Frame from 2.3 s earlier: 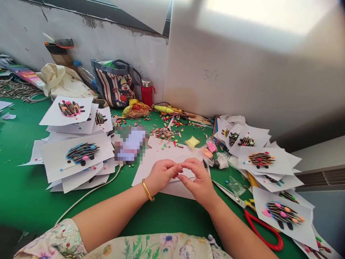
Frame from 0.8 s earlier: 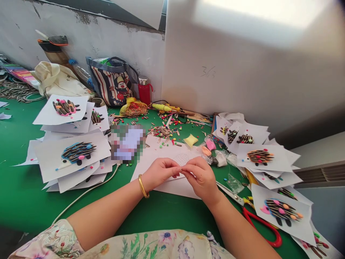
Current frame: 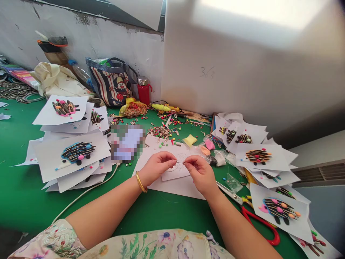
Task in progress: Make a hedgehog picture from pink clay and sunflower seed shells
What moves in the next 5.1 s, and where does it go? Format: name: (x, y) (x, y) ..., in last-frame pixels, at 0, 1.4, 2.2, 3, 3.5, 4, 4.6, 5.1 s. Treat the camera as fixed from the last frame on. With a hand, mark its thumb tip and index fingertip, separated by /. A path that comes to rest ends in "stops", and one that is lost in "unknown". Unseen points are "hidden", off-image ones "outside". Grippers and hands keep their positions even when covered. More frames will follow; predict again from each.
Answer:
tiny bit of black clay: (181, 163) (179, 164) (180, 163) hidden hidden hidden (173, 176) (172, 175)
left hand: (178, 162)/(176, 162) (180, 166)/(177, 159) (174, 156)/(171, 155) (171, 159)/(173, 159) stops
right hand: (186, 163)/(186, 163) (182, 167)/(179, 162) (183, 165)/(180, 165) (175, 174)/(172, 174) (175, 184)/(170, 175) (176, 184)/(172, 176) (180, 181)/(174, 175) (177, 184)/(171, 177)

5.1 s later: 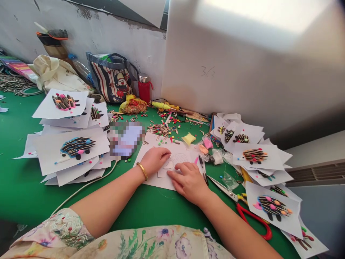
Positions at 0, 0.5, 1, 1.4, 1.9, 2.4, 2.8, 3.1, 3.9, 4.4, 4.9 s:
tiny bit of black clay: (170, 172) (169, 170) (170, 171) (170, 172) (171, 173) (171, 174) hidden hidden hidden hidden (173, 162)
right hand: (175, 180)/(169, 173) (176, 179)/(171, 169) (174, 182)/(168, 173) (173, 182)/(168, 176) (176, 180)/(170, 175) (179, 178)/(172, 172) (174, 179)/(169, 175) (171, 176)/(170, 176) (172, 164)/(170, 163) (174, 165)/(170, 164) (184, 164)/(179, 159)

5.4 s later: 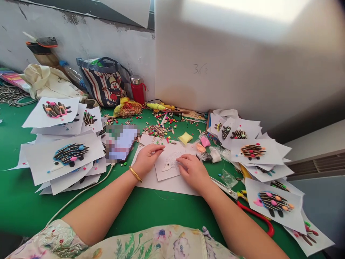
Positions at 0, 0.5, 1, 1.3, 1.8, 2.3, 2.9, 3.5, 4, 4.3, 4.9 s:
orange clay in plastic wrapper: (201, 148) (201, 148) (201, 148) (201, 148) (201, 148) (201, 148) (201, 148) (200, 148) (201, 145) (189, 154) (178, 160)
left hand: (162, 150)/(165, 148) (158, 151)/(162, 151) (159, 150)/(161, 149) (161, 148)/(161, 148) (155, 142)/(157, 140) (160, 145)/(160, 147) (161, 148)/(164, 148) (162, 149)/(165, 149) (162, 149)/(164, 145) (167, 152)/(169, 149) (173, 163)/(174, 160)
right hand: (181, 165)/(176, 160) (180, 166)/(175, 161) (180, 165)/(176, 162) (180, 166)/(176, 162) (180, 165)/(175, 162) (182, 164)/(177, 161) (221, 144)/(215, 139) (205, 147)/(204, 146) (202, 147)/(202, 144) (190, 158)/(188, 151) (183, 164)/(177, 157)

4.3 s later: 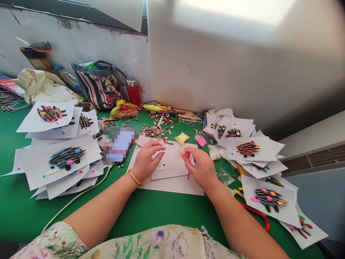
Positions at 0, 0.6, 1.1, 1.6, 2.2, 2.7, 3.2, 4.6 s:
orange clay in plastic wrapper: (185, 154) (174, 160) (173, 162) (184, 151) (195, 149) (203, 148) stops
left hand: (163, 153)/(166, 150) (170, 164)/(170, 161) (170, 162)/(169, 164) (163, 156)/(165, 152) (162, 153)/(162, 151) (158, 149)/(157, 159) (161, 152)/(159, 152) (155, 164)/(156, 165)
right hand: (186, 157)/(184, 151) (179, 163)/(173, 157) (179, 165)/(173, 160) (187, 157)/(184, 149) (197, 151)/(195, 145) (183, 161)/(179, 157) (178, 169)/(174, 163) (177, 171)/(173, 163)

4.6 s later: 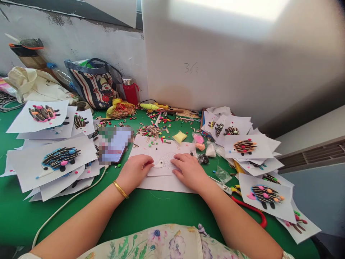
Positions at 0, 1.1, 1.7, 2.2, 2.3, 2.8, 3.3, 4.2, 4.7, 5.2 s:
small white card with hedgehog outline: (164, 161) (165, 161) (165, 161) (167, 161) (167, 161) (162, 168) stops
pink clay in plastic wrapper: (198, 139) (198, 139) (198, 139) (198, 139) (198, 139) (198, 139) (198, 139) (172, 156) (171, 164) (172, 166)
left hand: (153, 164)/(153, 164) (154, 169)/(155, 164) (152, 168)/(154, 165) (155, 164)/(154, 166) (155, 163)/(155, 165) (156, 153)/(160, 152) (159, 153)/(163, 151) (165, 157)/(167, 156) (166, 161)/(172, 159) (164, 161)/(163, 160)
right hand: (175, 170)/(171, 162) (175, 171)/(171, 162) (175, 171)/(171, 162) (175, 171)/(171, 162) (175, 171)/(171, 162) (200, 149)/(197, 141) (211, 145)/(208, 139) (177, 159)/(174, 157) (169, 172)/(166, 159) (174, 165)/(173, 173)

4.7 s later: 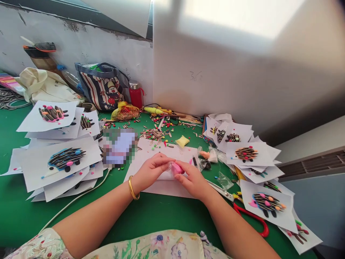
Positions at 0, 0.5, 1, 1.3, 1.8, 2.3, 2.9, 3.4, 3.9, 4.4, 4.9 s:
pink clay in plastic wrapper: (176, 168) (177, 170) (176, 170) (175, 169) (174, 167) (174, 167) (175, 170) (174, 171) (176, 175) (178, 173) (177, 169)
left hand: (171, 165)/(176, 163) (169, 165)/(168, 164) (172, 169)/(171, 168) (173, 167)/(171, 167) (166, 163)/(167, 163) (172, 170)/(168, 165) (173, 172)/(170, 168) (174, 172)/(173, 169) (173, 170)/(174, 171) (175, 171)/(174, 168) (172, 166)/(172, 164)
right hand: (174, 175)/(170, 163) (178, 169)/(177, 177) (175, 173)/(177, 175) (176, 172)/(178, 178) (175, 171)/(172, 171) (176, 169)/(177, 176) (177, 168)/(177, 179) (174, 172)/(176, 181) (177, 169)/(170, 165) (179, 168)/(175, 168) (173, 175)/(175, 166)

